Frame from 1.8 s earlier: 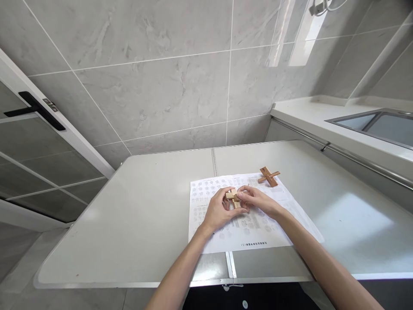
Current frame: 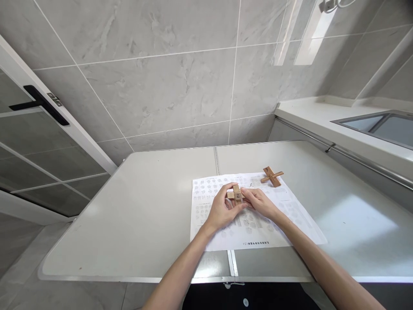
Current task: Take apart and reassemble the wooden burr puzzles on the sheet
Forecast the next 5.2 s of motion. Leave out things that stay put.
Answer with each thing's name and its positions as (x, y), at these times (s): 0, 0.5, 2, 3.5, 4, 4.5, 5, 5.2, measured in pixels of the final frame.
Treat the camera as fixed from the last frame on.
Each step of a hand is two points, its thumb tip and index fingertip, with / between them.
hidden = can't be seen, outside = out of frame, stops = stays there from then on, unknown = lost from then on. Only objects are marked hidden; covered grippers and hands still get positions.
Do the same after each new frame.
small chunky wooden burr puzzle: (236, 194) (241, 184) (258, 178) stops
left hand: (248, 205)/(239, 185) (244, 200)/(232, 181) (246, 211)/(243, 216) stops
right hand: (241, 188)/(251, 204) (245, 180)/(248, 194) (234, 194)/(239, 200) stops

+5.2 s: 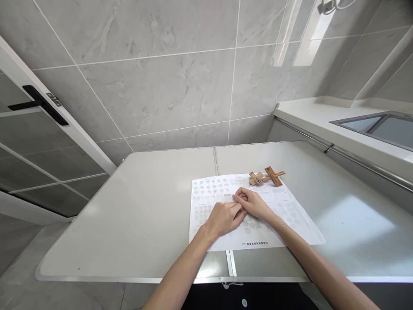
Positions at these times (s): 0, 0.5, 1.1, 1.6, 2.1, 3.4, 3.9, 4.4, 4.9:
flat wooden slat with side notch: (275, 179) (275, 179) (275, 179) (275, 179) (273, 176) (277, 170) (247, 170) (233, 179) (230, 186)
flat wooden slat with side notch: (268, 178) (268, 178) (268, 178) (268, 178) (271, 176) (274, 171) (246, 178) (236, 185) (233, 188)
flat wooden slat with center slot: (276, 175) (276, 175) (276, 175) (276, 175) (277, 174) (278, 167) (248, 174) (234, 185) (232, 191)
left hand: (245, 211)/(242, 217) (245, 211)/(242, 217) (246, 211)/(240, 217) (246, 212)/(242, 217) (246, 211)/(243, 217) (246, 212)/(243, 217) (227, 188)/(225, 187) (234, 191)/(223, 178) (240, 198)/(227, 178)
right hand: (233, 196)/(237, 202) (233, 196)/(237, 202) (234, 192)/(239, 198) (261, 172)/(263, 185) (282, 173)/(280, 182) (271, 169)/(268, 179) (245, 184)/(240, 192) (236, 195)/(243, 211) (234, 196)/(235, 207)

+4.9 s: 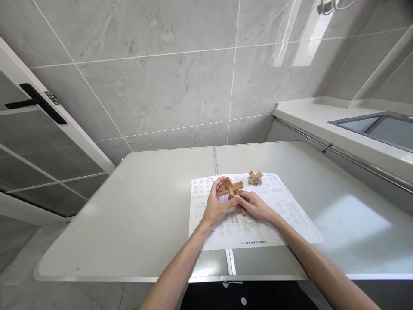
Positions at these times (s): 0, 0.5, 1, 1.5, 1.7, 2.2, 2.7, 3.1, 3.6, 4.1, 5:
flat wooden slat with side notch: (229, 185) (229, 185) (234, 196) (234, 197) (234, 198) (234, 193) (216, 182) (208, 183) (205, 184) (201, 190) (201, 190)
flat wooden slat with side notch: (232, 188) (232, 189) (232, 196) (232, 195) (234, 192) (236, 187) (238, 177) (237, 179) (233, 184) (231, 186) (228, 189)
flat wooden slat with center slot: (231, 190) (231, 192) (237, 196) (237, 198) (238, 198) (235, 183) (241, 179) (240, 180) (238, 184) (237, 186) (231, 190)
left hand: (240, 198)/(226, 178) (241, 199)/(225, 177) (249, 211)/(231, 180) (249, 213)/(236, 183) (249, 210)/(239, 187) (242, 199)/(238, 190) (217, 183)/(218, 181) (205, 184)/(210, 183) (202, 185)/(207, 183) (211, 177)/(219, 187) (221, 182)/(223, 194)
right hand: (233, 195)/(234, 206) (233, 198)/(231, 204) (241, 185)/(245, 200) (239, 187)/(239, 197) (240, 186)/(244, 200) (242, 182)/(247, 195) (247, 177)/(251, 187) (246, 177)/(250, 189) (243, 180)/(249, 195) (243, 182)/(246, 195) (241, 189)/(229, 189)

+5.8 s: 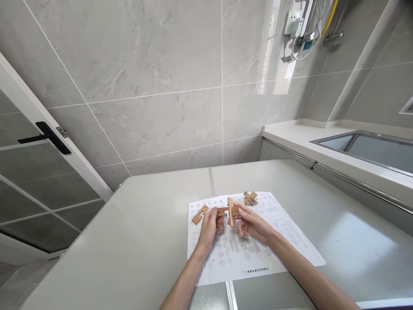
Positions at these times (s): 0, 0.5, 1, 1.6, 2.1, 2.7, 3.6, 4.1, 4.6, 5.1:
flat wooden slat with center slot: (231, 212) (233, 211) (233, 213) (236, 212) (239, 211) (239, 210) stops

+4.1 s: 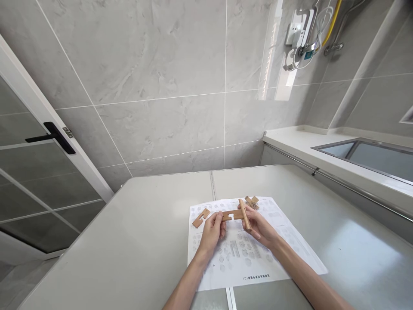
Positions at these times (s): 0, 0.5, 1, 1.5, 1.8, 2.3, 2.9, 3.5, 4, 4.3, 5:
left hand: (223, 211)/(224, 225) (223, 211)/(223, 225) (222, 210)/(223, 224) (223, 210)/(223, 225) (223, 210)/(222, 225) (223, 210)/(222, 224) (223, 210)/(222, 224) (223, 211)/(223, 224) (221, 211)/(223, 222) (220, 210)/(219, 221) (227, 227)/(225, 234)

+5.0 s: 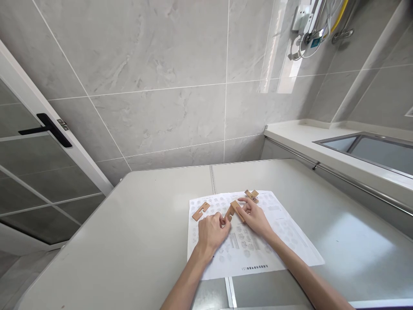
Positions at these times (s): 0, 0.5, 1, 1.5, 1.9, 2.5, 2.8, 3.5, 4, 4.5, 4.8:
flat wooden slat with side notch: (201, 211) (201, 211) (201, 211) (197, 214) (197, 214) (193, 205) stops
flat wooden slat with side notch: (230, 212) (227, 212) (226, 211) (215, 210) (214, 209) (204, 204) (203, 210) stops
flat wooden slat with center slot: (237, 209) (236, 211) (236, 215) (223, 218) (223, 219) (212, 209) (208, 207) stops
left hand: (226, 219)/(224, 227) (225, 217)/(222, 229) (227, 216)/(226, 218) (220, 215)/(221, 209) (230, 220)/(225, 213) (217, 210)/(215, 202) (231, 221)/(235, 215) (232, 223)/(237, 213) stops
right hand: (237, 207)/(237, 203) (236, 210)/(236, 206) (239, 209)/(239, 207) (235, 218)/(229, 213) (235, 215)/(230, 212) (235, 215)/(231, 216) stops

